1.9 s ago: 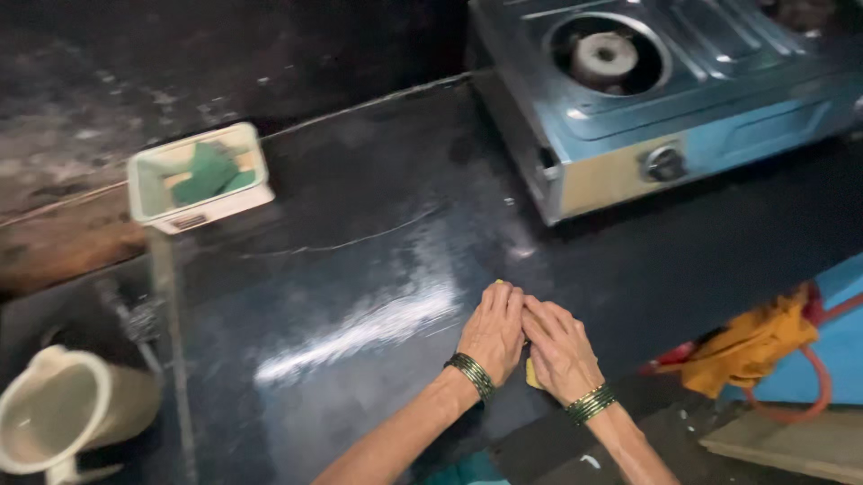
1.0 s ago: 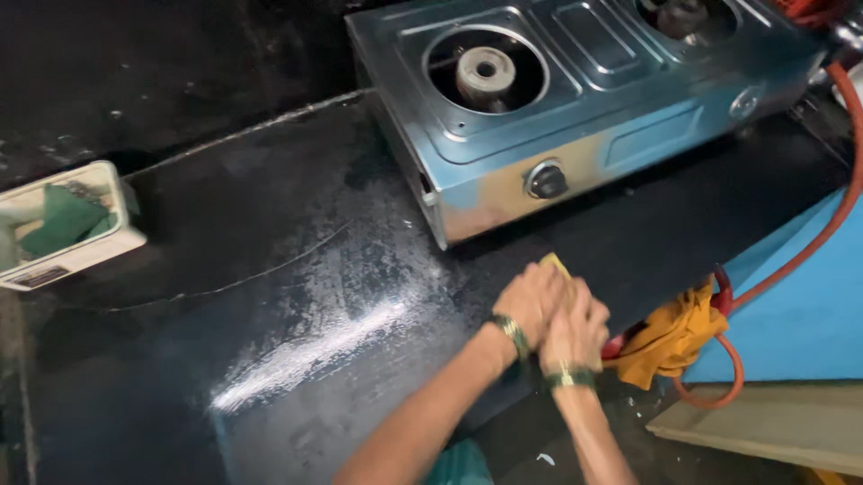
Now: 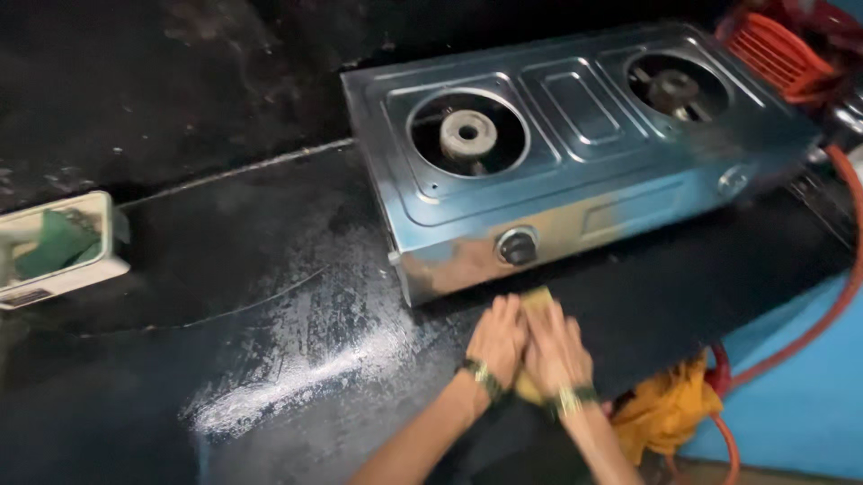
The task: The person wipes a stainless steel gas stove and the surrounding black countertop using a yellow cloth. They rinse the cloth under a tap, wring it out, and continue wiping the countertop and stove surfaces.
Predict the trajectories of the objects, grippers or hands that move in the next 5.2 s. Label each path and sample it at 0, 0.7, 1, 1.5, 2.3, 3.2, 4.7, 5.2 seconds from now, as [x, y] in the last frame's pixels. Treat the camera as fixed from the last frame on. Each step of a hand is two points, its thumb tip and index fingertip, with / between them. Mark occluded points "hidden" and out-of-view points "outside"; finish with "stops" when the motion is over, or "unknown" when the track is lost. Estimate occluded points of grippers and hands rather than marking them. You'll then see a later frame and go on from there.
yellow wiping cloth: [533, 342] [554, 295] [482, 319] [429, 468] [609, 262] [539, 259] [635, 245] [730, 224]
left hand: [519, 336]/[520, 318] [543, 289]/[544, 277] [480, 332]/[482, 315] [400, 443]/[388, 439] [494, 284]/[494, 270] [497, 283]/[496, 284] [588, 255]/[601, 251] [692, 233]/[694, 233]
right hand: [531, 343]/[525, 309] [549, 276]/[544, 258] [489, 312]/[474, 289] [420, 443]/[395, 420] [622, 265]/[626, 242] [538, 250]/[554, 244] [647, 235]/[657, 219] [734, 215]/[750, 198]

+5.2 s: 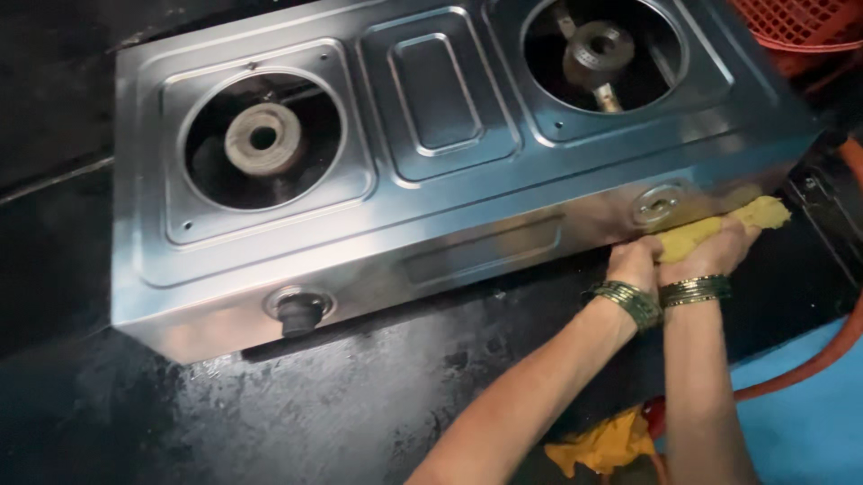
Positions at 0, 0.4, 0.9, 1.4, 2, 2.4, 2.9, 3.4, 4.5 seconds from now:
yellow wiping cloth: [717, 230] [678, 251] [499, 289] [334, 342] [255, 431] [338, 354] [507, 299] [694, 252] [777, 267]
left hand: [660, 241]/[667, 238] [619, 259]/[630, 255] [465, 303]/[466, 286] [311, 364]/[323, 336] [318, 418]/[310, 400] [380, 428]/[334, 356] [554, 338]/[547, 303] [740, 312]/[740, 269] [821, 345]/[855, 291]
right hand: [726, 217]/[758, 192] [690, 236]/[708, 221] [502, 267]/[502, 262] [320, 315]/[323, 311] [258, 424]/[234, 371] [369, 384]/[352, 352] [528, 313]/[522, 310] [725, 275]/[700, 251] [789, 284]/[800, 247]

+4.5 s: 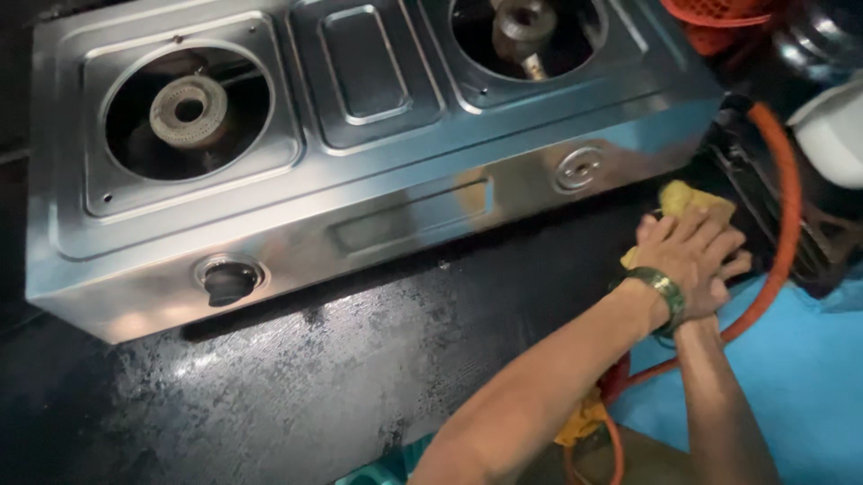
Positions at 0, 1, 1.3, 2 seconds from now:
yellow wiping cloth: [682, 221] [503, 280] [440, 304] [362, 329]
left hand: [716, 285]/[741, 235] [531, 354]/[522, 291] [458, 382]/[449, 320] [370, 420]/[356, 359]
right hand: [694, 237]/[703, 203] [530, 321]/[542, 290] [456, 337]/[468, 306] [403, 359]/[416, 334]

